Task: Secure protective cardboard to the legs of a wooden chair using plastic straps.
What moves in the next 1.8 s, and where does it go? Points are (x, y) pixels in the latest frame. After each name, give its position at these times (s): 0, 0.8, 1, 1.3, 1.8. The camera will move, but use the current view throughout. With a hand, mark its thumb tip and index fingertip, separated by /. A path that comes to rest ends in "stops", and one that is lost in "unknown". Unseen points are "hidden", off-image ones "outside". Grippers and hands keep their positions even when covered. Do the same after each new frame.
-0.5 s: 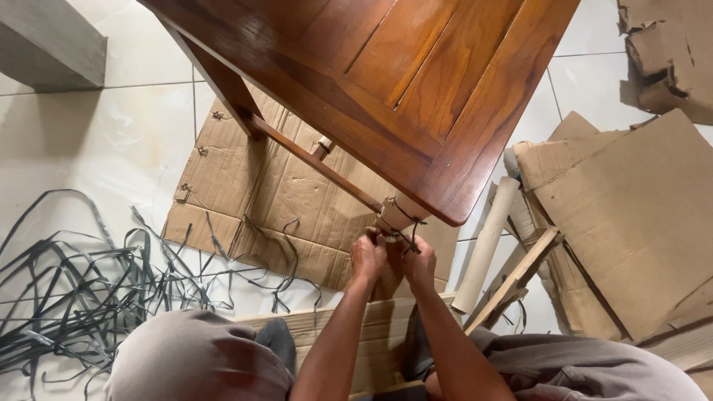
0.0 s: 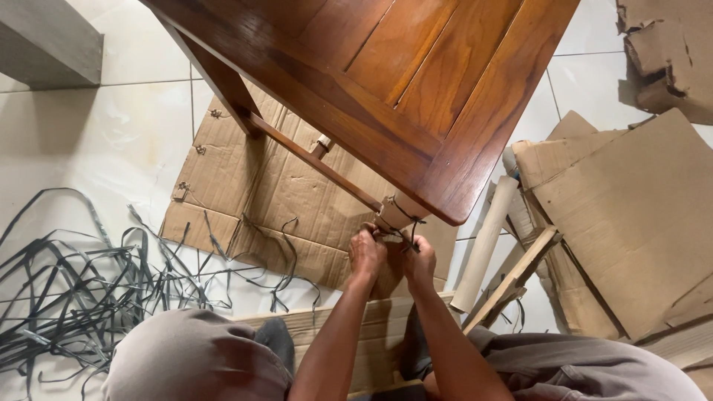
left hand: (377, 234)/(379, 233) (371, 232)/(374, 230) (362, 234)/(363, 234) (341, 248)/(342, 247) (326, 266)/(327, 265)
right hand: (401, 236)/(402, 244) (405, 243)/(405, 252) (401, 246)/(401, 254) (389, 255)/(392, 261) (378, 254)/(381, 255)

